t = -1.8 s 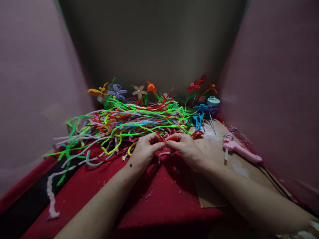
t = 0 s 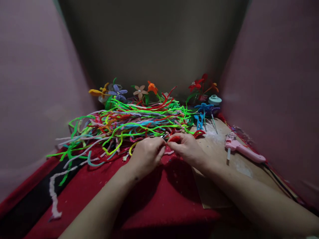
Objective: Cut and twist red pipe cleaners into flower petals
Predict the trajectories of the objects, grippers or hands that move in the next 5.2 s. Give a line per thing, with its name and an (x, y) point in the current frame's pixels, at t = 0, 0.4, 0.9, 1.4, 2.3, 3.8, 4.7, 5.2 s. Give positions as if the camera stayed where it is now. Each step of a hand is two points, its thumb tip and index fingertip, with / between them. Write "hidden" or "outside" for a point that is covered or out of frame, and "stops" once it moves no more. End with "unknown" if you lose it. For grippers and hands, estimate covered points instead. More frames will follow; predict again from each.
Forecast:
short red pipe cleaner petal: (173, 139) (170, 135) (170, 133) (173, 134) (176, 131) (164, 142) (158, 138) (159, 135)
left hand: (164, 147)/(166, 151) (165, 144)/(166, 148) (169, 143)/(167, 150) (167, 145)/(169, 150) (168, 145)/(168, 149) (169, 142)/(168, 145) (166, 139)/(160, 145) (166, 140)/(161, 145)
right hand: (169, 145)/(170, 149) (166, 143)/(168, 144) (167, 140)/(168, 142) (168, 140)/(171, 143) (169, 137)/(171, 140) (165, 150)/(170, 154) (164, 153)/(166, 156) (164, 152)/(168, 156)

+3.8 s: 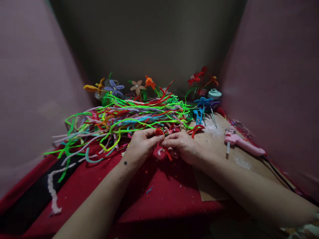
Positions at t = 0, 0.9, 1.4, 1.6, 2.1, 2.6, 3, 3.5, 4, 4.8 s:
short red pipe cleaner petal: (161, 137) (156, 133) (157, 130) (157, 130) (164, 138) (165, 137) (169, 134) (167, 135) (167, 135) (172, 132)
scissors with yellow and red handles: (130, 144) (130, 144) (130, 144) (130, 144) (130, 144) (130, 144) (130, 144) (130, 144) (130, 144) (151, 142)
left hand: (166, 137)/(166, 140) (164, 134)/(158, 140) (164, 136)/(159, 140) (163, 136)/(159, 141) (166, 142)/(162, 146) (168, 144)/(167, 144) (161, 138)/(162, 138) (165, 137)/(165, 139) (165, 137)/(165, 142) (147, 143)/(148, 142)
right hand: (163, 145)/(168, 149) (162, 148)/(164, 151) (162, 147)/(166, 151) (162, 146)/(165, 150) (164, 137)/(165, 133) (166, 133)/(167, 134) (164, 136)/(165, 131) (167, 136)/(167, 133) (166, 138)/(166, 135) (178, 134)/(179, 130)

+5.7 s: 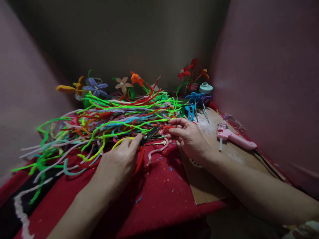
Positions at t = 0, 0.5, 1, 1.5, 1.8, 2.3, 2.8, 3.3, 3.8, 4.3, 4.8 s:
short red pipe cleaner petal: (167, 127) (167, 128) (168, 128) (168, 129) (167, 129) (167, 126) (159, 130) (167, 126) (166, 130) (166, 133) (163, 135)
scissors with yellow and red handles: (142, 143) (147, 145) (148, 145) (148, 146) (148, 147) (141, 151) (135, 157) (114, 162) stops
left hand: (133, 150)/(141, 136) (138, 154)/(145, 141) (140, 155)/(144, 141) (136, 156)/(144, 143) (136, 158)/(145, 145) (135, 157)/(144, 150) (138, 148)/(142, 138) (167, 137)/(163, 147) (168, 138)/(165, 149) (168, 139)/(167, 149) (164, 135)/(163, 139)
right hand: (168, 130)/(173, 123) (168, 131)/(172, 122) (168, 133)/(172, 123) (168, 133)/(172, 122) (168, 134)/(173, 122) (171, 131)/(174, 121) (170, 136)/(167, 126) (167, 130)/(166, 128) (165, 132)/(163, 135) (166, 128)/(167, 140) (165, 133)/(166, 136)

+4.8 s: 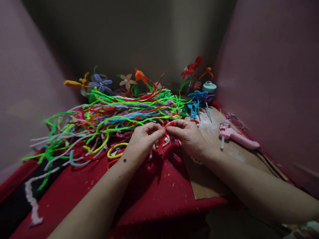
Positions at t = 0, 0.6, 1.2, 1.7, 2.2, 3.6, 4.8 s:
short red pipe cleaner petal: (165, 131) (165, 135) (166, 135) (166, 134) (166, 133) (161, 128) (157, 123)
left hand: (166, 131)/(165, 135) (161, 135)/(165, 137) (162, 134)/(162, 136) (157, 132)/(159, 133) (160, 132)/(157, 133) (163, 132)/(161, 134) (164, 127)/(160, 130)
right hand: (168, 129)/(169, 132) (166, 134)/(166, 134) (167, 134)/(166, 135) (167, 135)/(166, 133) (167, 132)/(166, 131) (162, 135)/(165, 138) (157, 141)/(159, 145)

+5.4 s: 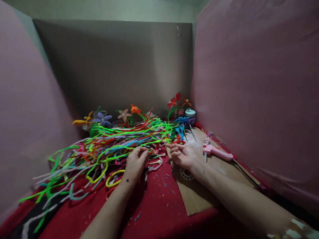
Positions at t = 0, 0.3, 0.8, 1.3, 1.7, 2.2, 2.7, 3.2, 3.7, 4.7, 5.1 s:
long red pipe cleaner: (145, 124) (145, 124) (145, 124) (145, 124) (143, 123) (137, 114) (135, 116) (169, 108) (145, 139) (142, 144) (143, 144)
left hand: (150, 150)/(149, 152) (138, 148)/(139, 150) (115, 141)/(116, 143) (132, 127)/(131, 127) (140, 128)/(138, 125) (134, 128)/(136, 128) (135, 130)/(136, 132) (136, 130)/(136, 127) (145, 136)/(148, 137) (111, 138)/(115, 136) (104, 137)/(111, 136)
right hand: (172, 145)/(174, 142) (170, 147)/(167, 148) (174, 145)/(169, 148) (167, 155)/(163, 159) (169, 155)/(164, 159) (169, 158)/(163, 161) (145, 128)/(147, 125) (181, 100)/(179, 103) (156, 135)/(157, 137) (170, 131)/(163, 135) (176, 126)/(171, 124)

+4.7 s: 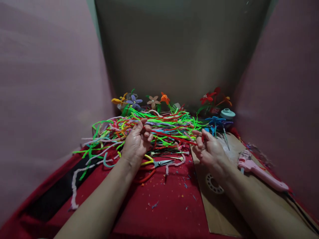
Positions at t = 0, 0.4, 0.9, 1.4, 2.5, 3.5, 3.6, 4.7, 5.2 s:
scissors with yellow and red handles: (152, 165) (152, 165) (152, 165) (152, 165) (152, 165) (160, 157) (160, 157) (150, 162) (150, 162)
long red pipe cleaner: (170, 135) (173, 136) (170, 136) (168, 141) (181, 151) (186, 153) (185, 154) (158, 150) (155, 149)
left hand: (141, 121)/(146, 121) (136, 119)/(143, 120) (146, 123)/(154, 124) (159, 129)/(162, 127) (163, 136)/(163, 139) unknown
right hand: (202, 129)/(194, 132) (212, 125)/(206, 122) (185, 138)/(178, 127) (176, 147)/(171, 150) (182, 152)/(180, 153) (184, 152)/(183, 153) (184, 152)/(182, 153) (174, 168)/(169, 173) (173, 170)/(171, 177)

